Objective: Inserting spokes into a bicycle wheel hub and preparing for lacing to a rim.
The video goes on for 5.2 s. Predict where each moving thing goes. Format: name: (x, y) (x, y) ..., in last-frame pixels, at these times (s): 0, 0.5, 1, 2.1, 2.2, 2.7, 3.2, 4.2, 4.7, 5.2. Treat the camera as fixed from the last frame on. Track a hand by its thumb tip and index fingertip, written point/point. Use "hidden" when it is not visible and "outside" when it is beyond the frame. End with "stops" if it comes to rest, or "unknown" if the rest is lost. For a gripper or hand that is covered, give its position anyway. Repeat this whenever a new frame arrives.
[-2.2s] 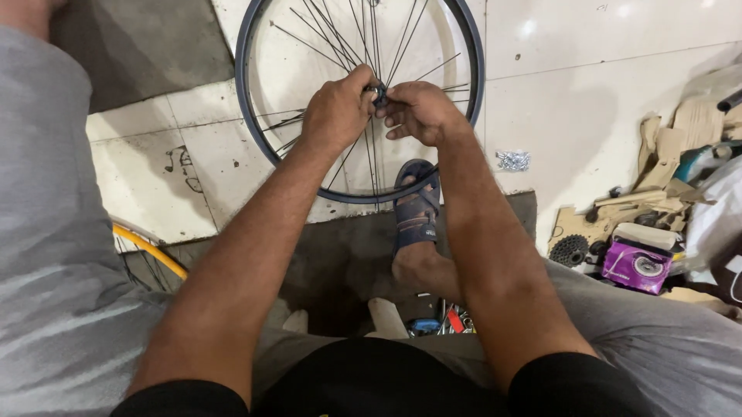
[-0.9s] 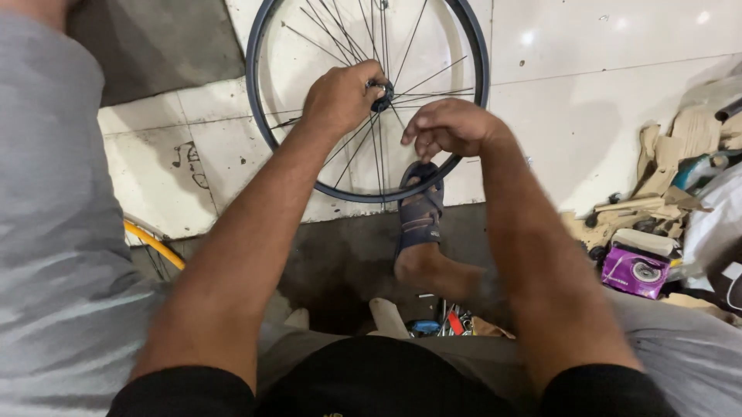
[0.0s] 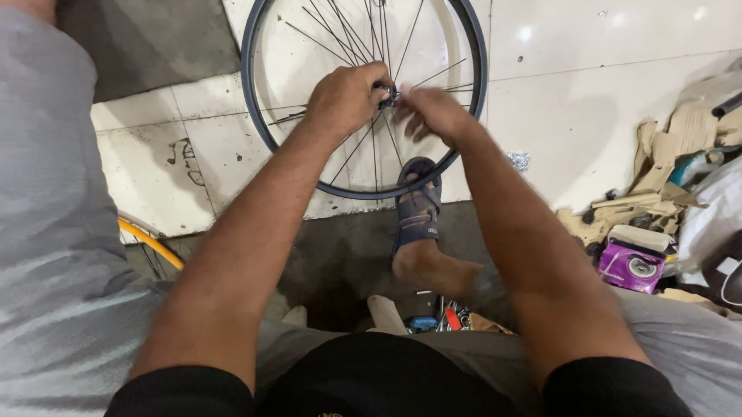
black wheel hub with spokes: (386, 94) (387, 94) (381, 92) (378, 90) (377, 92) (373, 86) (371, 84) (369, 80) (364, 81) (357, 74)
dark bicycle rim: (364, 72) (364, 72) (364, 72) (364, 72) (364, 72) (364, 72) (364, 72) (364, 72) (364, 72) (347, 67)
left hand: (389, 94)/(384, 88) (390, 96)/(385, 87) (387, 94)/(381, 88) (367, 116)/(364, 93) (364, 126)/(359, 113) (370, 134)/(370, 139) (382, 138)/(374, 140) (391, 120)/(380, 121) (392, 130)/(387, 125) (372, 188)/(373, 184)
right hand: (394, 109)/(393, 121) (394, 65)/(394, 55) (423, 81)/(420, 76) (381, 104)/(385, 113) (382, 105)/(386, 112) (380, 100)/(389, 108) (381, 98)/(386, 105) (385, 101)/(377, 115) (400, 125)/(399, 136) (376, 135)/(380, 138)

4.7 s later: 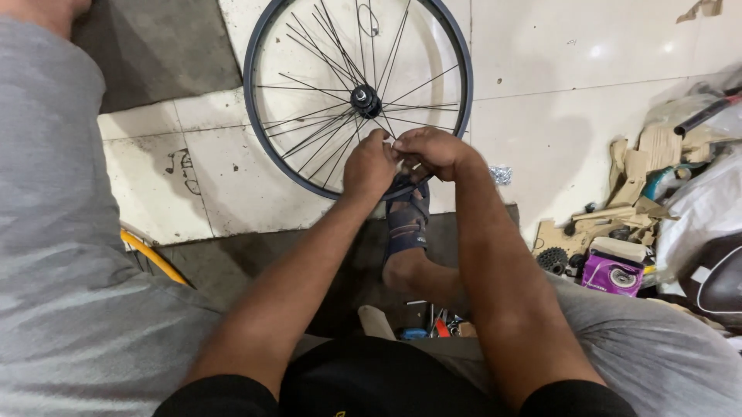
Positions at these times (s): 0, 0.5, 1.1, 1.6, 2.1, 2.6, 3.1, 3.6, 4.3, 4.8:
black wheel hub with spokes: (364, 100) (358, 93) (350, 95) (344, 93) (345, 93) (342, 97) (338, 99) (339, 96) (346, 91) (348, 82)
dark bicycle rim: (358, 86) (350, 87) (339, 82) (342, 78) (341, 78) (340, 77) (335, 78) (329, 77) (330, 75) (335, 69)
left hand: (391, 146)/(386, 141) (371, 201)/(372, 196) (335, 197)/(341, 194) (344, 208)/(343, 199) (338, 214)/(336, 200) (337, 213)/(334, 200) (352, 200)/(357, 186) (346, 204)/(348, 198) (342, 201)/(347, 194) (340, 192)/(350, 179)
right hand: (398, 141)/(397, 151) (375, 150)/(378, 153) (350, 153)/(356, 153) (351, 152)/(354, 152) (352, 153)/(357, 154) (353, 158)/(358, 158) (353, 160)/(358, 160) (372, 157)/(373, 157) (376, 166)/(380, 172) (348, 141)/(353, 144)

